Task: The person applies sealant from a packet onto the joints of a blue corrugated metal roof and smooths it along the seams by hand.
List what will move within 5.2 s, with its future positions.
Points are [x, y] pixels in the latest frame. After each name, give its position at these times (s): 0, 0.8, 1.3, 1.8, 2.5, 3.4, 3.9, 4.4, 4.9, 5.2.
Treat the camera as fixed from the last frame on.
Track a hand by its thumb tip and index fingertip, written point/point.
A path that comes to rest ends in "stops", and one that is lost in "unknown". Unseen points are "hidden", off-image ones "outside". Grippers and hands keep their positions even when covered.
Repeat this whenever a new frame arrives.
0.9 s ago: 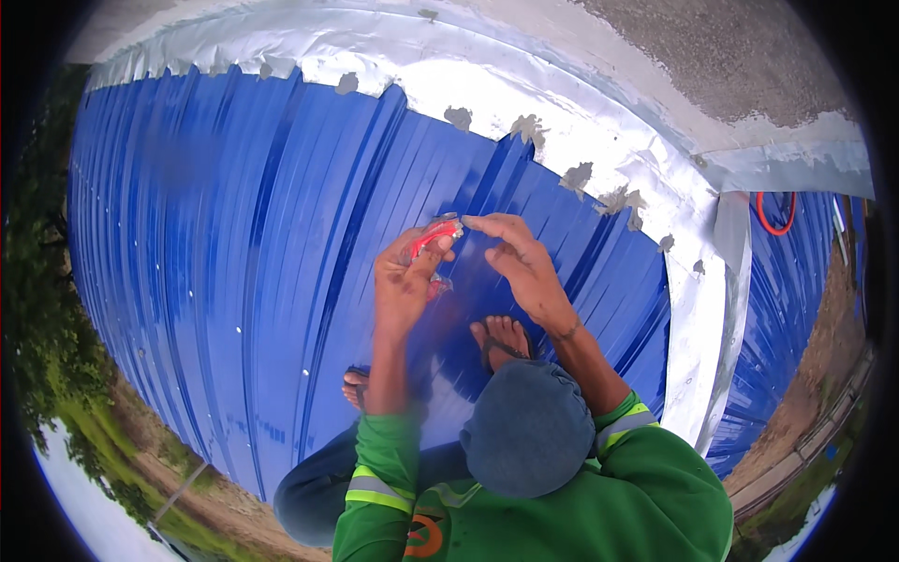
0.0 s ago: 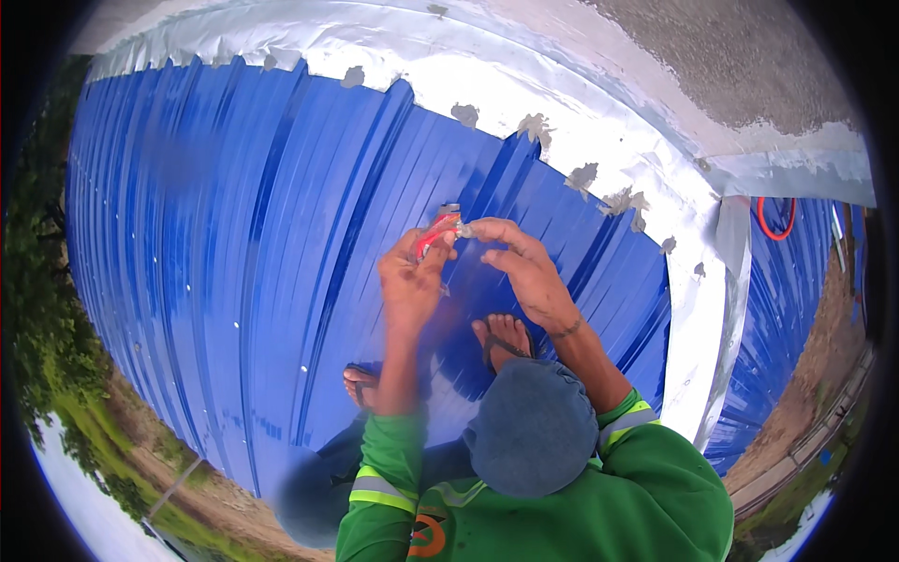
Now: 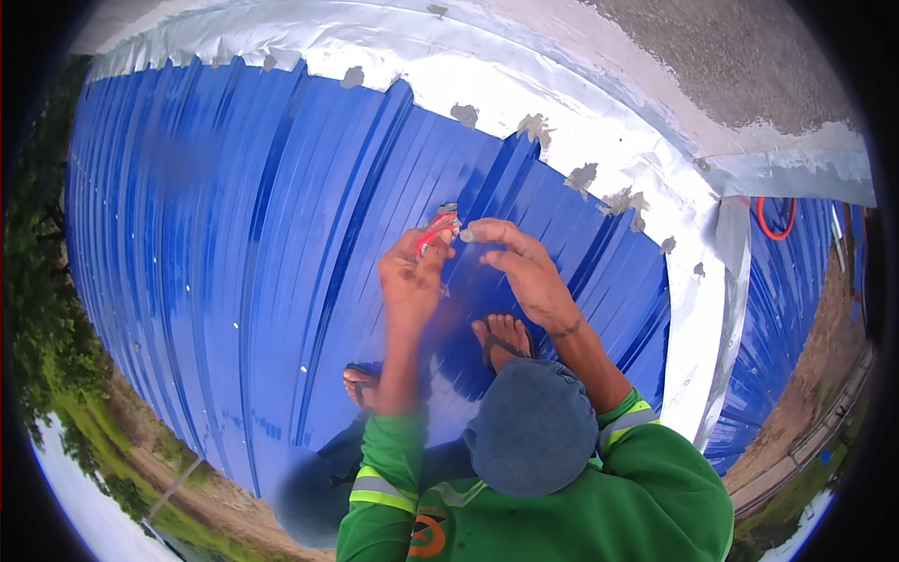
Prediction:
red and silver sealant packet: [438, 235] [363, 205] [355, 196] [350, 130] [267, 187] [269, 205] [268, 211] [270, 213] [271, 223] [274, 221]
silver metal flashing flap: [733, 233] [733, 233] [740, 199] [750, 215] [735, 230] stops
left hand: [442, 232]/[442, 231] [373, 207]/[369, 198] [367, 202]/[362, 192] [358, 138]/[356, 127] [265, 188]/[271, 177] [273, 209]/[277, 200] [270, 214]/[274, 207] [271, 217]/[276, 208] [275, 225]/[280, 219] [278, 223]/[281, 218]
right hand: [490, 261]/[470, 239] [720, 284]/[714, 280] [776, 244]/[769, 238] [770, 268]/[758, 259] [697, 290]/[706, 267] [696, 291]/[701, 269] [704, 287]/[706, 262] [694, 296]/[701, 268] stops

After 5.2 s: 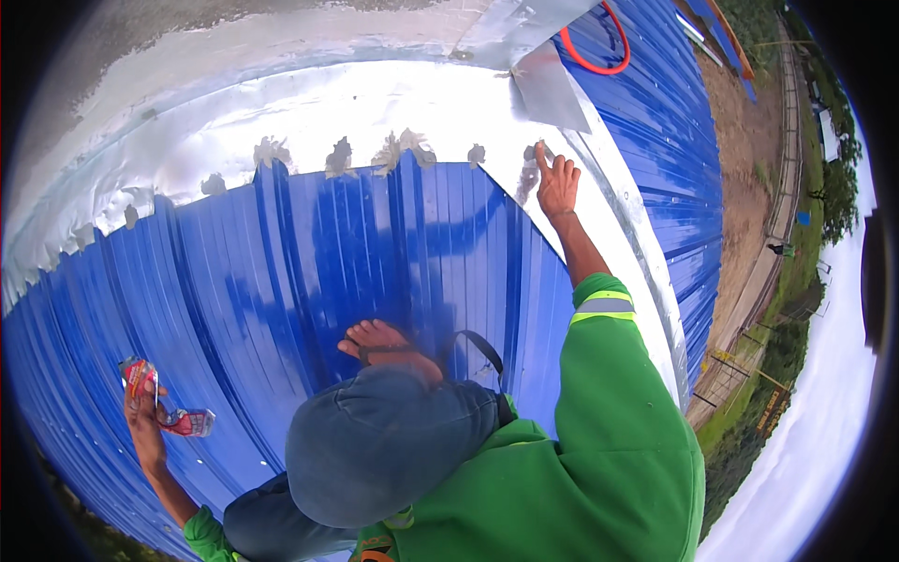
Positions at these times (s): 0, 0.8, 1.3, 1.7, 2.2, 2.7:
red and silver sealant packet: [142, 381] [140, 373] [141, 374] [115, 344] [42, 355] [89, 393]
left hand: [143, 382]/[146, 373] [142, 378]/[145, 368] [142, 377]/[146, 369] [113, 350]/[122, 335] [42, 361]/[54, 338] [84, 405]/[98, 373]
right hand: [550, 177]/[540, 143] [526, 175]/[532, 142] [527, 185]/[533, 157] [394, 195]/[393, 150] [123, 230]/[95, 175] [241, 532]/[140, 446]

